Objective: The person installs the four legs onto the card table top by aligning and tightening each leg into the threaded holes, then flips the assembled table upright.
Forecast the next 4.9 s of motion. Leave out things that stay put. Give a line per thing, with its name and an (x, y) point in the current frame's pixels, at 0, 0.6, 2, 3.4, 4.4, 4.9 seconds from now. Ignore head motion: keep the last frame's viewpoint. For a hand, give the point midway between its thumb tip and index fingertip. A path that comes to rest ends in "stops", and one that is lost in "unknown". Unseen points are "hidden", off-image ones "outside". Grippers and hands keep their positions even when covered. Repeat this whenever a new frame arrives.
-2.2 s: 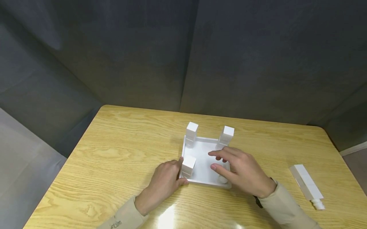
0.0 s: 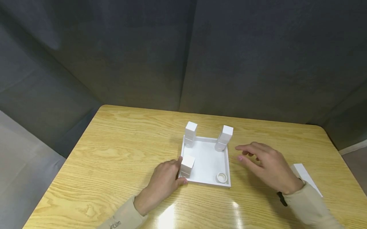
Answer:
right hand: (240, 152) (252, 155) (272, 158) (293, 168) (304, 173) (303, 175)

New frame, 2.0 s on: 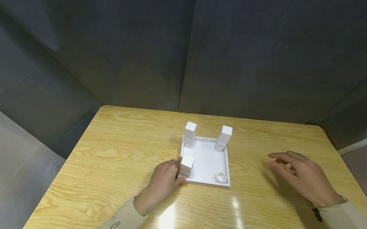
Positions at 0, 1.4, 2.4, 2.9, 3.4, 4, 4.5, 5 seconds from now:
white table leg with threaded end: (304, 180) (304, 180) (304, 180) (304, 180) (303, 180) (298, 177) (289, 172) (285, 169)
right hand: (271, 158) (293, 167) (303, 173) (303, 174) (300, 175) (298, 173) (289, 167) (286, 165)

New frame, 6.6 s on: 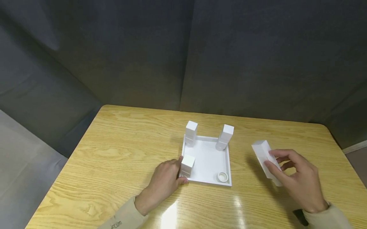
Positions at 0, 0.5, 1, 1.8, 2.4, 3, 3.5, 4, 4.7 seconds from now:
white table leg with threaded end: (267, 162) (263, 160) (260, 161) (253, 160) (249, 159) (239, 157) (236, 160) (232, 164) (230, 166)
right hand: (271, 157) (267, 155) (264, 155) (259, 154) (256, 151) (247, 151) (244, 156) (241, 160) (237, 162)

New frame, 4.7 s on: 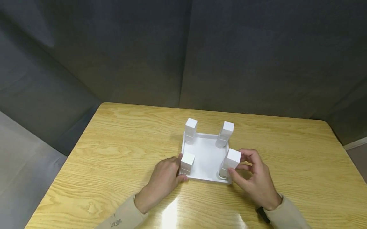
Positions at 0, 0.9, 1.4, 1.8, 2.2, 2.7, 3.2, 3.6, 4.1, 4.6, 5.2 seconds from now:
right hand: (237, 160) (231, 163) (234, 166) (235, 166) (231, 164) (232, 166) (234, 166) (230, 164) (231, 166) stops

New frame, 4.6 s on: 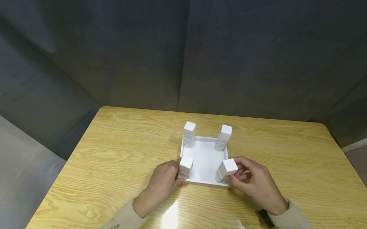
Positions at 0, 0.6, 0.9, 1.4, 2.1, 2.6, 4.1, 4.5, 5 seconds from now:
right hand: (233, 168) (232, 170) (229, 168) (232, 169) (232, 170) (229, 168) (235, 173) (235, 173) (233, 187)

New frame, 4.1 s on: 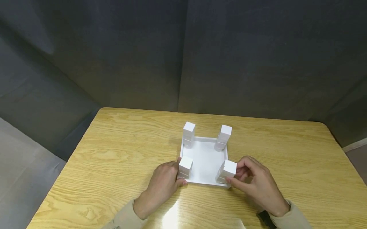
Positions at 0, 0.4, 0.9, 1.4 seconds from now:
right hand: (235, 173) (235, 173) (233, 188) unknown

